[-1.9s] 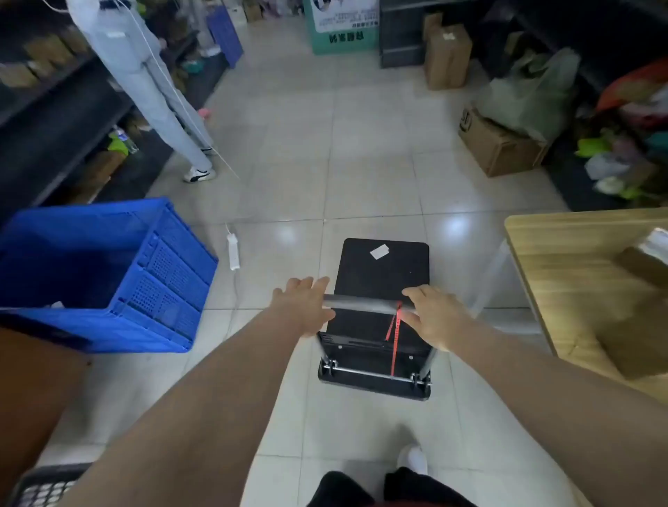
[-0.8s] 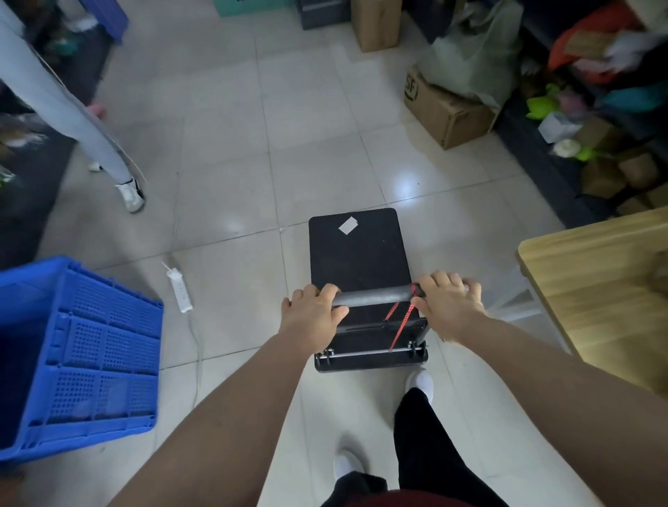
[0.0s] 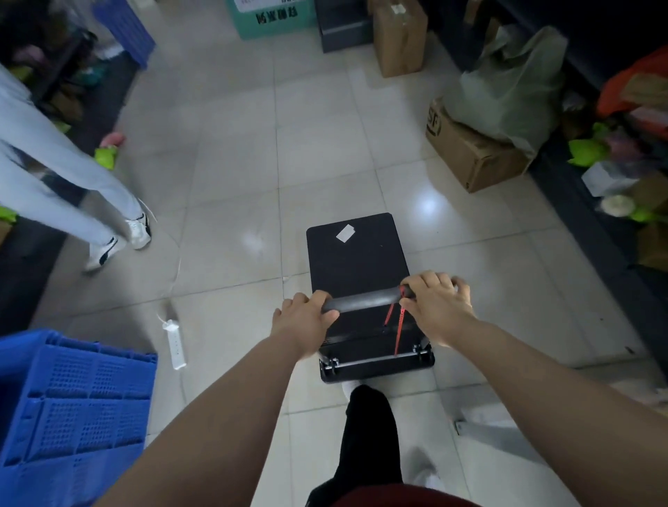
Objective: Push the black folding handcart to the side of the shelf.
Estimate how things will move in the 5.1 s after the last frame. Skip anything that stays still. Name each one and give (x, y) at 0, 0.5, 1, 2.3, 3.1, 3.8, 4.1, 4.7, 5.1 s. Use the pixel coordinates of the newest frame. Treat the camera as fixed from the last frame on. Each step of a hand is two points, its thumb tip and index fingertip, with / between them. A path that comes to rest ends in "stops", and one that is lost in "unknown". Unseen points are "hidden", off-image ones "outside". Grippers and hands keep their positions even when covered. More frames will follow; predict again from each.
black folding handcart: (364, 293) (337, 196) (345, 124) (307, 26) outside outside outside outside outside
left hand: (332, 309)/(327, 303) (315, 206)/(308, 206) (318, 137)/(320, 136) (290, 32)/(290, 34) outside outside outside outside outside
right hand: (404, 295)/(404, 286) (373, 193)/(374, 192) (368, 124)/(367, 123) (323, 20)/(322, 22) outside outside outside outside outside

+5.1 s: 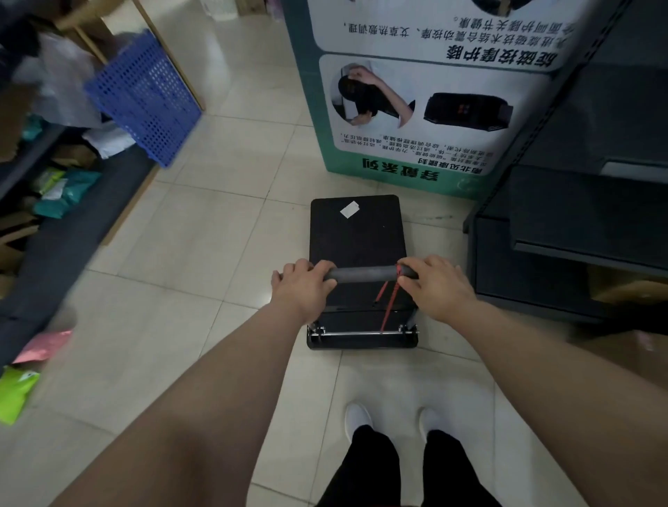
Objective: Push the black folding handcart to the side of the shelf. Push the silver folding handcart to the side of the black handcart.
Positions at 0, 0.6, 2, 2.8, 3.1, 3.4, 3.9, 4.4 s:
black folding handcart: (359, 270) (375, 275) hidden hidden hidden hidden hidden hidden
left hand: (330, 277)/(329, 267) (319, 306)/(297, 276) unknown
right hand: (403, 274)/(401, 260) (373, 302)/(357, 271) unknown

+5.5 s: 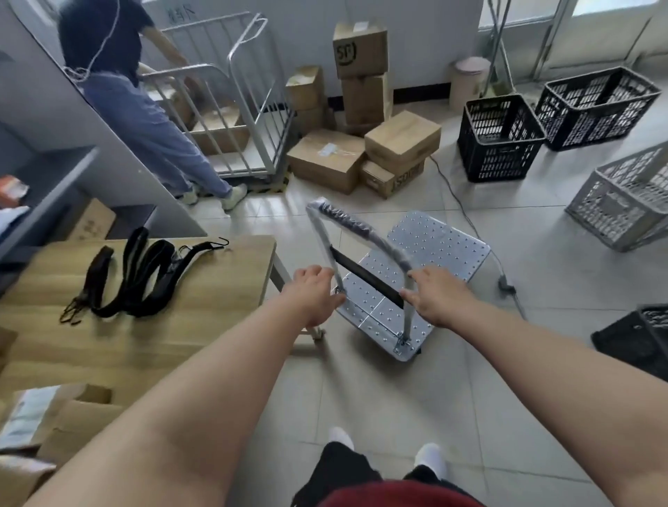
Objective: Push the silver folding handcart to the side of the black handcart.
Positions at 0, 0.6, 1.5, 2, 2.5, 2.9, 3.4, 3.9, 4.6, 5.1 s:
silver folding handcart: (402, 280) (397, 271) (423, 281) (436, 309) (439, 332) (446, 368) (458, 453) outside outside outside
left hand: (343, 293)/(329, 269) (342, 217)/(344, 204) (398, 256)/(400, 251) (451, 306)/(449, 298) (425, 376)/(426, 363) (413, 449)/(415, 429) outside outside outside unknown
right hand: (400, 289)/(410, 275) (370, 234)/(375, 228) (450, 271)/(445, 265) (518, 316)/(507, 303) (497, 407)/(489, 389) (492, 501)/(487, 476) outside outside unknown

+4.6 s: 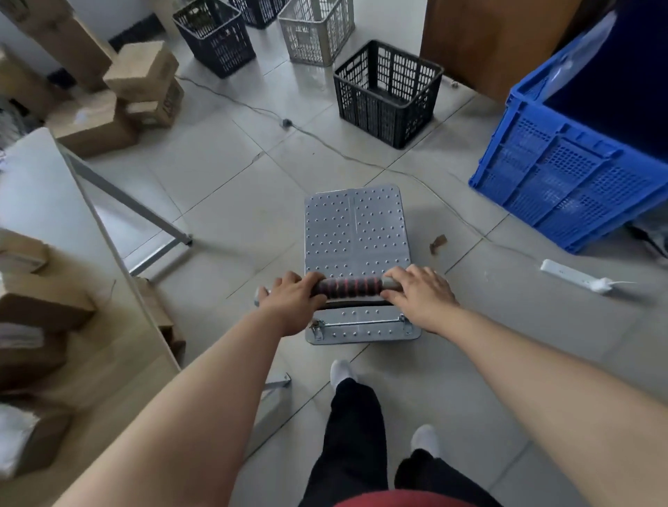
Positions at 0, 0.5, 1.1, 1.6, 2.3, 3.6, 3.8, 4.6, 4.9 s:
silver folding handcart: (358, 267) (392, 355) outside outside outside outside (573, 479) outside outside
left hand: (322, 292)/(323, 279) (383, 395)/(379, 375) outside/(364, 495) outside outside (538, 460)/(557, 464) (556, 440)/(572, 444) outside outside
right hand: (380, 289)/(386, 276) (451, 394)/(451, 369) outside outside outside outside outside outside outside

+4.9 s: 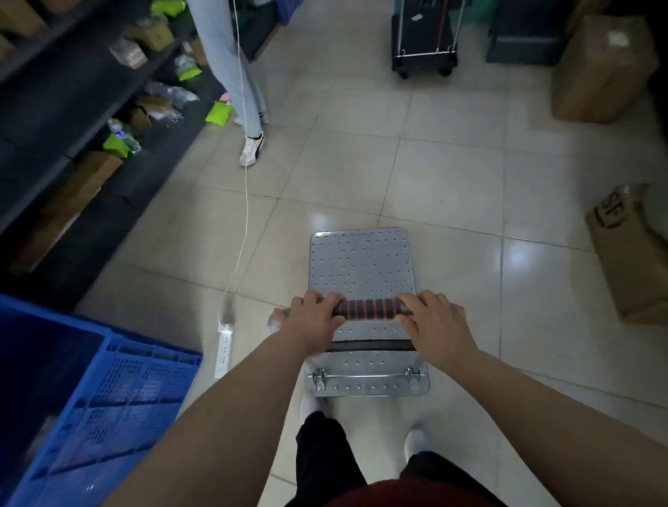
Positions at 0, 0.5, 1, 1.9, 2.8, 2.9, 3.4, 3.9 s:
silver folding handcart: (364, 309) (320, 245) (336, 178) (346, 82) (393, 15) (393, 8) outside outside
left hand: (341, 312)/(341, 301) (304, 240)/(308, 234) (311, 167)/(315, 164) (338, 72)/(343, 72) (379, 7)/(380, 9) (383, 2)/(384, 4) outside outside
right hand: (400, 315)/(400, 299) (353, 250)/(358, 241) (352, 175)/(357, 172) (371, 81)/(376, 81) (406, 11)/(408, 11) (410, 5)/(411, 5) outside outside

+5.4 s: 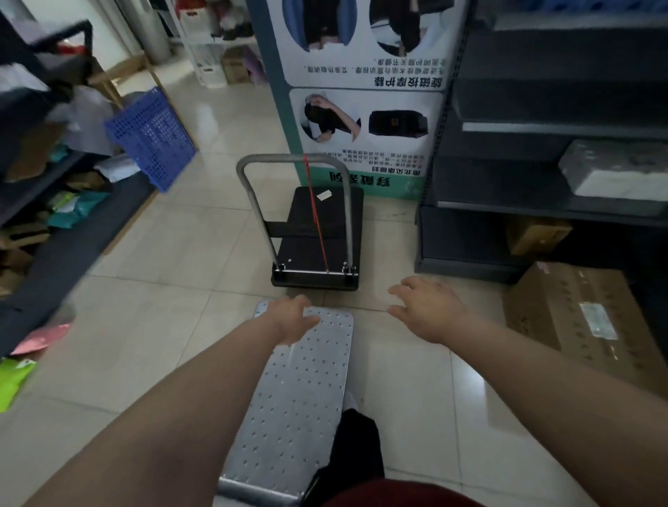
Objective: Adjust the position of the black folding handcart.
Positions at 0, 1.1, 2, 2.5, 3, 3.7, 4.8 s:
black folding handcart: (315, 230) (321, 210) (344, 210) (364, 202) (382, 192) (389, 180) (393, 185)
left hand: (317, 316)/(305, 304) (292, 155)/(279, 144) (326, 168)/(325, 170) (359, 168)/(357, 172) (371, 164)/(369, 166) (374, 162)/(373, 163) (341, 211)/(333, 199)
right hand: (391, 304)/(393, 290) (324, 169)/(325, 165) (370, 170)/(368, 172) (397, 167)/(394, 165) (411, 164)/(409, 163) (415, 163)/(413, 162) (386, 217)/(381, 200)

